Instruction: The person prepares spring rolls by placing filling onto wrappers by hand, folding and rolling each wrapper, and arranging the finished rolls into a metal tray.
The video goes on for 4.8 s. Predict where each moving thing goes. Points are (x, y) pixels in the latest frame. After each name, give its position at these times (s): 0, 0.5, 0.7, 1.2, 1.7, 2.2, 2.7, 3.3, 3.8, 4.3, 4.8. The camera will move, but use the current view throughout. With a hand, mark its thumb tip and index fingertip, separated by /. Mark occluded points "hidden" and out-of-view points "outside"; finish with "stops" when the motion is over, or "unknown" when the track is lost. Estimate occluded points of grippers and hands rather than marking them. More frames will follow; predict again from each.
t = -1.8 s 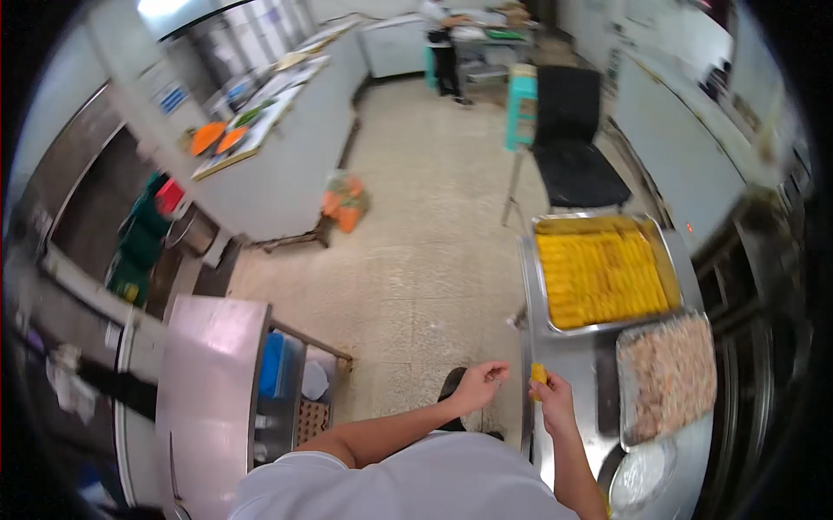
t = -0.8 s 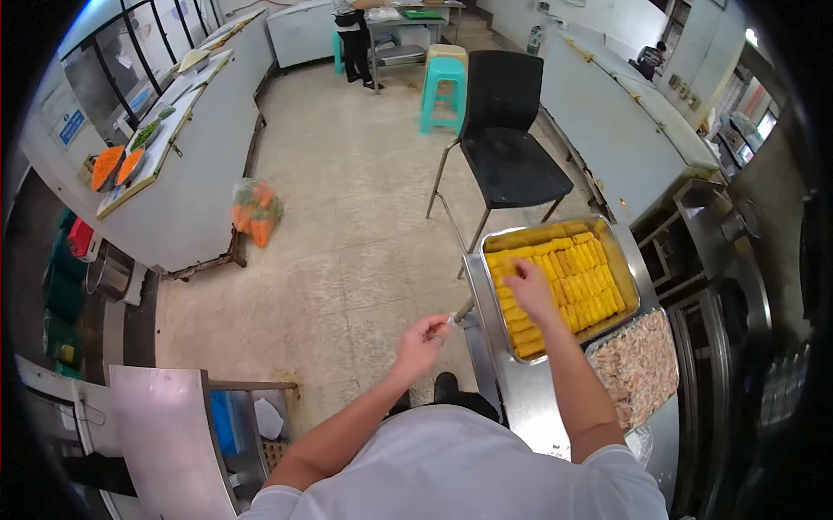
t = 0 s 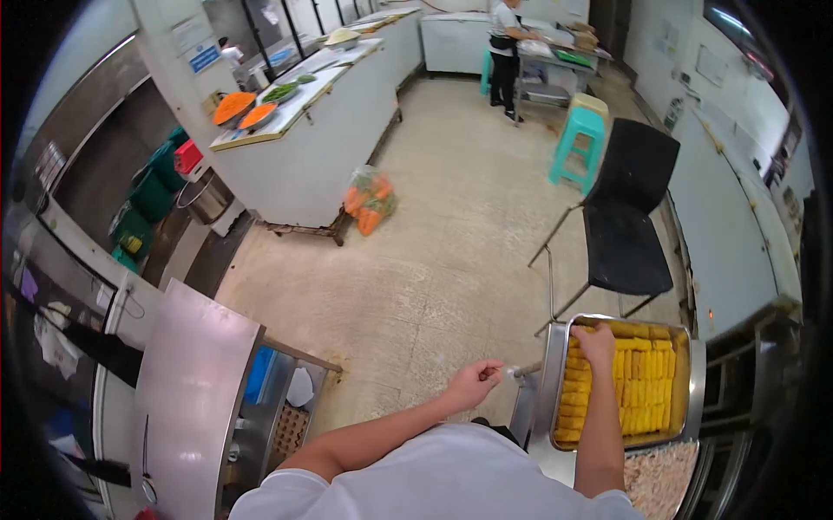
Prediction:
triangular yellow wrapper: hidden hidden hidden outside outside outside outside outside outside (549, 519) (550, 514)
left hand: (500, 375)/(499, 367) (494, 376)/(494, 365) (493, 387)/(496, 376) (507, 437)/(515, 430) (509, 512)/(519, 508) outside outside outside outside outside/(561, 513) (539, 504)/(557, 506)
right hand: (574, 329)/(595, 328) (577, 333)/(593, 328) (590, 334)/(603, 325) (536, 458)/(540, 454) outside outside outside outside outside outside outside

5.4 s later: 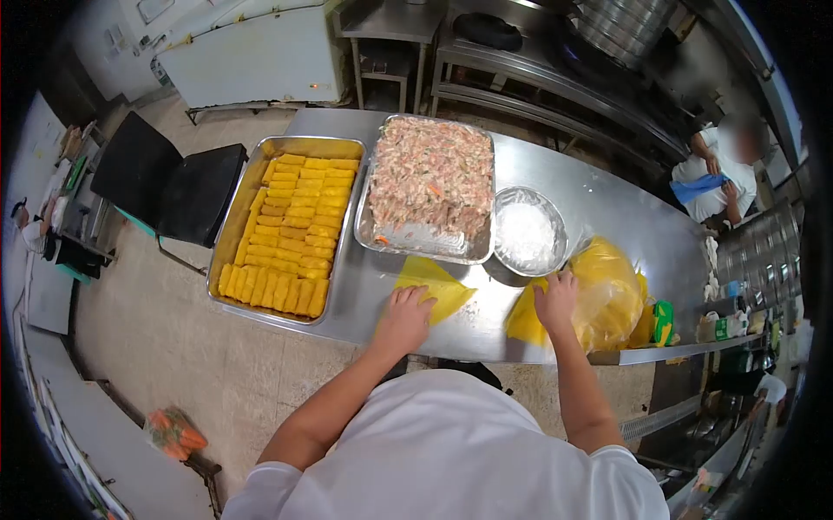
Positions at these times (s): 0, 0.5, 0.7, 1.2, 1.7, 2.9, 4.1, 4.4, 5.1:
triangular yellow wrapper: (528, 309) (535, 275) (544, 272) (572, 291) (582, 284) (463, 318) stops
plastic bag of yellow wrappers: (604, 294) (605, 288) (612, 290) (610, 289) (620, 277) (584, 292) stops
portion of meat filling: hidden hidden hidden hidden hidden (442, 225) (383, 230) stops
left hand: (423, 316)/(431, 301) (455, 313)/(457, 299) (503, 300)/(499, 286) (541, 324)/(539, 320) (544, 343)/(549, 332) (393, 313)/(388, 301) (393, 323)/(387, 306) stops
right hand: (539, 287)/(548, 277) (550, 286)/(560, 272) (561, 275)/(573, 258) (565, 314)/(573, 310) (581, 305)/(582, 300) (445, 236)/(444, 235) (383, 232)/(378, 229) stops

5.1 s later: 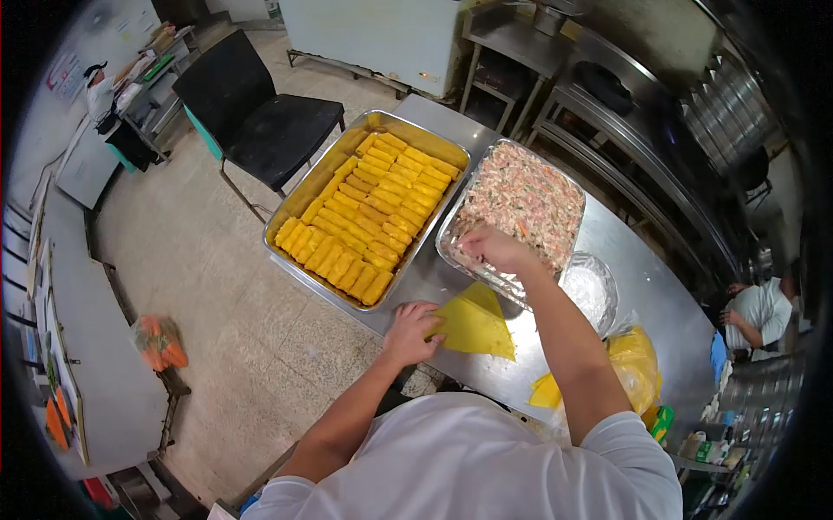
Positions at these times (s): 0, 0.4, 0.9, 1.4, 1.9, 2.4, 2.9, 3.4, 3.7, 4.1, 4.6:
triangular yellow wrapper: (474, 325) (474, 325) (474, 325) (474, 325) (474, 325) (474, 325) (474, 325) (470, 323) (467, 324) (462, 335) (457, 335)
portion of meat filling: (467, 250) (467, 314) (454, 330) (463, 333) (463, 333) (466, 335) (466, 335) (466, 335) (465, 335) (457, 346) (455, 345)
left hand: (440, 339)/(441, 321) (434, 340)/(436, 324) (433, 339)/(433, 323) (435, 339)/(434, 323) (434, 340)/(433, 324) (434, 340)/(433, 324) (432, 333)/(430, 317) (434, 331)/(425, 318) (430, 338)/(423, 333) (419, 341)/(414, 338) (425, 340)/(415, 338)
right hand: (463, 249)/(459, 252) (467, 326)/(462, 315) (458, 341)/(456, 334) (479, 342)/(479, 330) (476, 339)/(473, 330) (501, 319)/(494, 317) (529, 278)/(528, 271) (502, 347)/(507, 342) (498, 344)/(500, 345) (497, 356)/(497, 358) (490, 364)/(490, 367)

